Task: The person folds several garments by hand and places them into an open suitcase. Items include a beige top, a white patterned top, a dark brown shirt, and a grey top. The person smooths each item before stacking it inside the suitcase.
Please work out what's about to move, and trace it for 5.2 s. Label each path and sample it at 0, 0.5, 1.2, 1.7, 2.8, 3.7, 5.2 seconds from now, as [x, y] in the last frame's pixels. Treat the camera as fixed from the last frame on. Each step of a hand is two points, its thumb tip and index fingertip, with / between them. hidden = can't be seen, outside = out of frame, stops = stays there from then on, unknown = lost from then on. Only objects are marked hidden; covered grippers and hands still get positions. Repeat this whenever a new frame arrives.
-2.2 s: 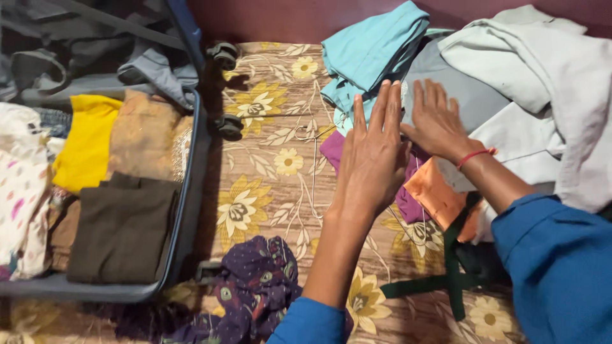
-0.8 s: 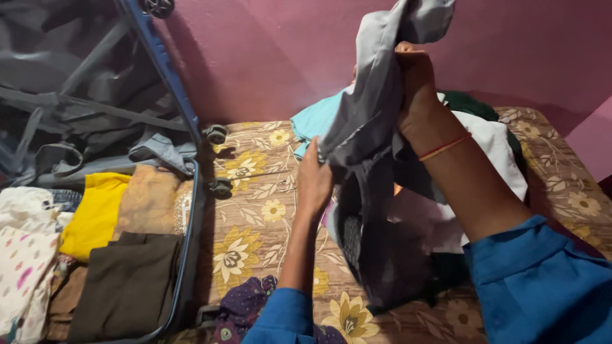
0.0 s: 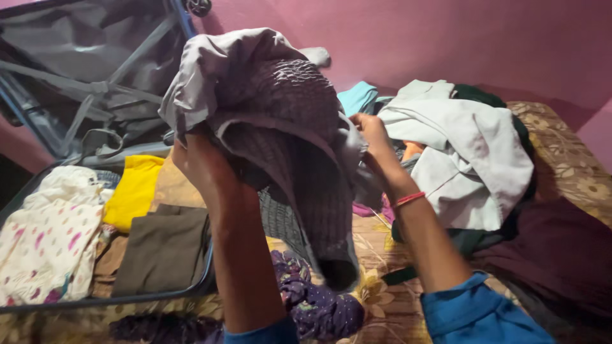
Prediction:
grey smocked top: [282, 139] [257, 175] [336, 251] [358, 259] [324, 245] [367, 128] [331, 207]
left hand: [194, 120]/[208, 109] [177, 132]/[175, 114] [288, 177]/[281, 163] [308, 217]/[300, 159] [245, 153]/[253, 153] [281, 105]/[263, 83] [210, 160]/[207, 150]
right hand: [346, 132]/[343, 130] [301, 190]/[290, 198] [352, 157]/[340, 146] [376, 144]/[359, 122] [343, 201]/[350, 180] outside [396, 108]/[378, 81]

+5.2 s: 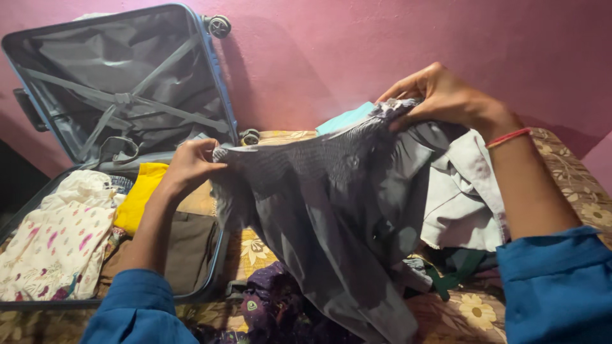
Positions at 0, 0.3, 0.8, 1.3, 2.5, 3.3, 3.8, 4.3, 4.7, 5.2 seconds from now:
grey smocked top: [330, 210] [339, 230] [322, 207] [314, 222] [295, 157] [340, 153] [351, 163] [316, 109] [340, 165] [349, 186]
left hand: [225, 169]/[224, 159] [212, 216]/[220, 198] [201, 157]/[205, 143] [217, 137]/[246, 119] [248, 48]/[238, 12] [306, 138]/[305, 87] [311, 162]/[311, 129] [288, 96]/[282, 55] [273, 152]/[271, 84] [298, 139]/[296, 124]
right hand: [395, 128]/[380, 103] [422, 150]/[395, 135] [396, 95]/[384, 82] [387, 85]/[371, 90] [283, 67]/[278, 30] [353, 50]/[326, 28] [348, 41]/[359, 42] [357, 18]/[365, 20] [316, 81]/[313, 64] [325, 128]/[320, 99]

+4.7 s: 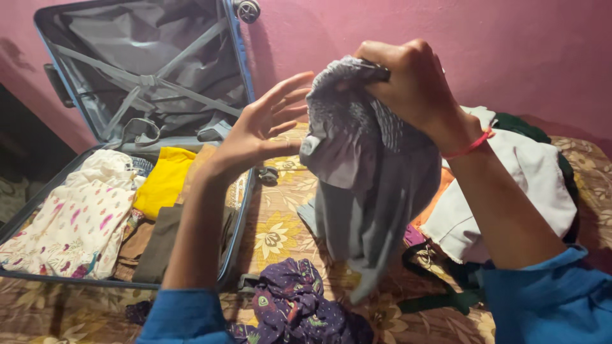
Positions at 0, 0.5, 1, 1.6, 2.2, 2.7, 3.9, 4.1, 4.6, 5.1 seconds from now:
grey smocked top: [373, 172] [381, 195] [382, 205] [373, 202] [370, 193] [380, 200] [386, 202] [381, 197] [368, 191] [391, 169]
left hand: [304, 153]/[307, 79] [330, 141]/[329, 124] [337, 151]/[337, 128] [335, 171]/[336, 118] [317, 154]/[311, 118] [375, 141]/[352, 98] [318, 140]/[339, 142] [315, 179]/[326, 177] [329, 178]/[331, 165] [316, 196]/[363, 209]
right hand: [355, 79]/[355, 60] [362, 132]/[358, 100] [380, 136]/[367, 104] [356, 119]/[362, 113] [367, 91]/[393, 89] [363, 89]/[377, 83] [387, 77]/[394, 60] [379, 66]/[391, 51] [353, 50]/[370, 30] unknown

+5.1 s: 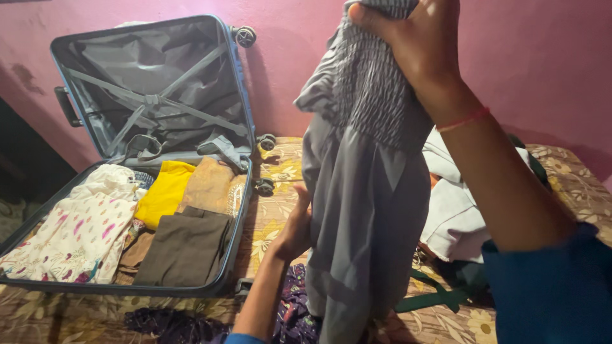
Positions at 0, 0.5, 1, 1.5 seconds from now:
grey smocked top: [368, 162] [372, 246] [345, 203] [333, 198]
left hand: [302, 188]/[345, 200] [331, 199]/[345, 192] [306, 141]/[306, 145] [294, 124]/[306, 131]

